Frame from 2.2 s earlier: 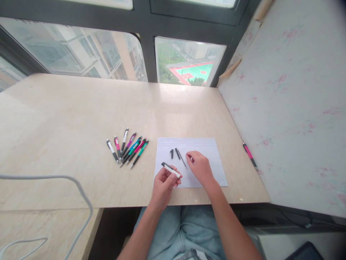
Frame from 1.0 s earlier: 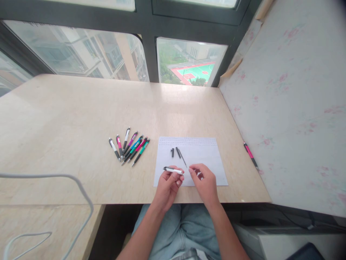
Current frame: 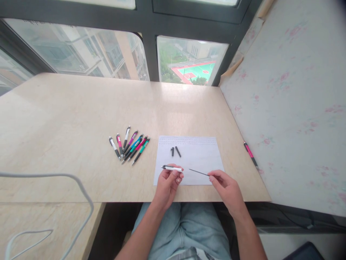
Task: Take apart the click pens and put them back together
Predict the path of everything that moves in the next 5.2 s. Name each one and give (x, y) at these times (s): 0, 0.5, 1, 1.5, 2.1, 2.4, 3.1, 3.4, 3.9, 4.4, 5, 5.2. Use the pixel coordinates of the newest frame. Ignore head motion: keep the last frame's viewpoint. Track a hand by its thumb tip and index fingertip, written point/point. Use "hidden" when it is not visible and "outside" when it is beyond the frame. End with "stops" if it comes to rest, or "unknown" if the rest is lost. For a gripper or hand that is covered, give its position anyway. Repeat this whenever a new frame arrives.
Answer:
thin ink refill: (200, 173) (196, 175) (192, 175) (190, 173) (183, 173) (184, 171) (185, 172) stops
right hand: (210, 178)/(208, 177) (209, 178)/(207, 178) (201, 177)/(200, 177) (196, 176)/(195, 177) (185, 174)/(185, 176) (188, 161)/(183, 155) (185, 155)/(181, 156) (189, 157)/(187, 159) (195, 162)/(192, 162) (202, 172)/(202, 172) (196, 171)/(196, 171) (192, 172)/(193, 172)

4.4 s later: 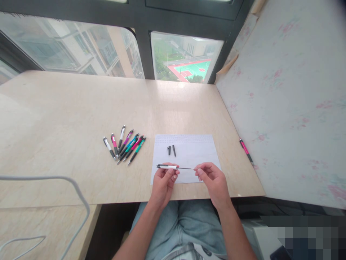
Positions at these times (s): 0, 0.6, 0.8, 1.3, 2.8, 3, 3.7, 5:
slim black pen tube: (174, 150) (174, 150) (174, 150) (174, 150) (201, 170) (195, 171) (188, 172) (187, 171)
left hand: (174, 169)/(172, 166) (175, 170)/(173, 167) (174, 170)/(173, 167) (172, 169)/(172, 166) (175, 170)/(174, 167) (176, 171)/(175, 168) (179, 173)/(179, 171) (178, 172)/(178, 170)
right hand: (199, 170)/(199, 170) (193, 169)/(193, 169) (189, 170)/(190, 170) (178, 157)/(179, 154) (208, 172)/(206, 171) (201, 172)/(199, 171) (193, 171)/(193, 180) (192, 173)/(192, 174)

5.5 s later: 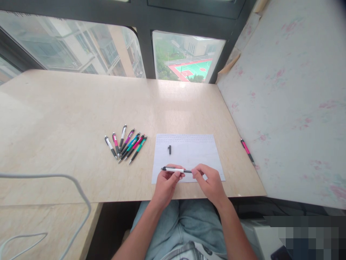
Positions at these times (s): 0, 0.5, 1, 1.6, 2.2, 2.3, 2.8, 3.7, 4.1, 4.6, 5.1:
white click pen barrel: (174, 170) (174, 171) (173, 171) (165, 167) (164, 167) (163, 167) (164, 167) (167, 166) (168, 166) (172, 170) (168, 168)
slim black pen tube: (189, 171) (189, 172) (189, 172) (181, 169) (180, 168) (179, 168) (180, 168) (183, 167) (184, 167) (186, 170) hidden
black rubber grip sleeve: (170, 150) (170, 150) (170, 150) (170, 150) (172, 149) (171, 149) (177, 148) (210, 145) (200, 170) (193, 171) (183, 169)
left hand: (180, 172)/(181, 170) (180, 173)/(181, 170) (180, 173)/(180, 170) (170, 170)/(169, 167) (169, 168)/(169, 166) (169, 169)/(169, 166) (170, 168)/(169, 165) (172, 168)/(171, 165) (174, 168)/(173, 165) (179, 172)/(179, 169) (172, 170)/(172, 167)
right hand: (194, 170)/(195, 179) (194, 169)/(196, 183) (192, 169)/(194, 178) (177, 156)/(179, 155) (174, 152)/(175, 154) (172, 152)/(175, 154) (181, 152)/(181, 154) (209, 148)/(207, 146) (202, 173)/(198, 171) (190, 172)/(187, 169) (187, 154)/(184, 154)

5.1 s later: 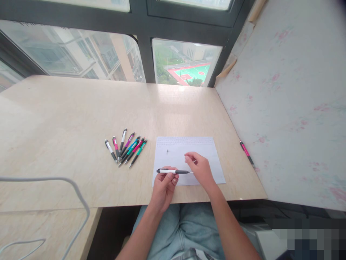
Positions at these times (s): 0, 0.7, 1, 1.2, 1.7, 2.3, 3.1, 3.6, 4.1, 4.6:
silver pen tip cone: (168, 151) (196, 169) (198, 173) (195, 173) (196, 173) (195, 173) (196, 174) (197, 176) hidden hidden
left hand: (172, 173)/(172, 170) (176, 172)/(175, 169) (179, 173)/(179, 170) stops
right hand: (186, 156)/(184, 157) (198, 167)/(197, 167) (200, 174)/(198, 173) (197, 173)/(195, 173) (197, 175)/(195, 172) (196, 175)/(194, 174) (198, 175)/(196, 178) (204, 172)/(196, 180) (197, 175)/(195, 182) (197, 174)/(196, 184)

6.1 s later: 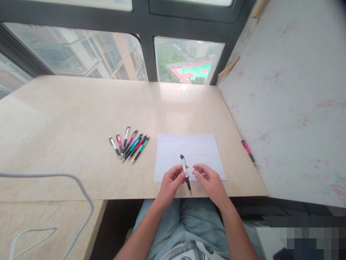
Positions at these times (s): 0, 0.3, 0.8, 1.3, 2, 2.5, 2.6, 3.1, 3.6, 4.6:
white click pen barrel: (184, 166) (190, 169) (193, 165) (193, 163) (208, 159) (210, 159) (210, 160) (207, 159) (206, 159) (230, 154)
black rubber grip sleeve: (189, 184) (189, 187) (188, 181) (187, 180) (199, 173) (202, 173) (202, 174) (199, 171) (209, 176) hidden
silver pen tip cone: (191, 193) (188, 197) (185, 188) (185, 187) (195, 180) (198, 180) (198, 181) (195, 177) (211, 184) hidden
left hand: (186, 173)/(188, 169) (190, 176)/(193, 173) (190, 177)/(191, 171) (189, 177)/(190, 172) (184, 171)/(187, 171) (181, 169)/(183, 168) stops
right hand: (195, 172)/(192, 169) (192, 170)/(191, 158) (194, 166)/(195, 153) (192, 166)/(195, 151) (207, 160)/(213, 148) (209, 160)/(214, 151) (210, 160)/(215, 150) (206, 160)/(210, 149) (206, 162)/(204, 160) (233, 162)/(232, 163)

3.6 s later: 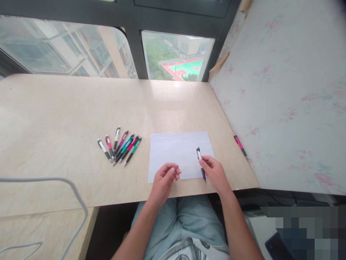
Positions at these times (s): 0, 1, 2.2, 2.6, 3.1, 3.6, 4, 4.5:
white click pen barrel: (200, 157) (223, 150) (236, 142) stops
black rubber grip sleeve: (203, 174) hidden hidden hidden hidden (245, 153) stops
silver pen tip cone: (205, 182) hidden hidden hidden hidden (249, 159) stops
left hand: (175, 169)/(177, 168) (174, 168)/(177, 167) (174, 167)/(176, 166) (174, 168)/(176, 166) (174, 168)/(176, 166) (173, 170)/(174, 167) (138, 168)/(139, 164) (133, 158)/(132, 153)
right hand: (200, 160)/(198, 158) (226, 158)/(226, 158) (241, 150)/(242, 149) (241, 150)/(243, 149) (242, 149)/(243, 148) (202, 154)/(199, 153) (198, 160)/(195, 158) (198, 161)/(194, 159)

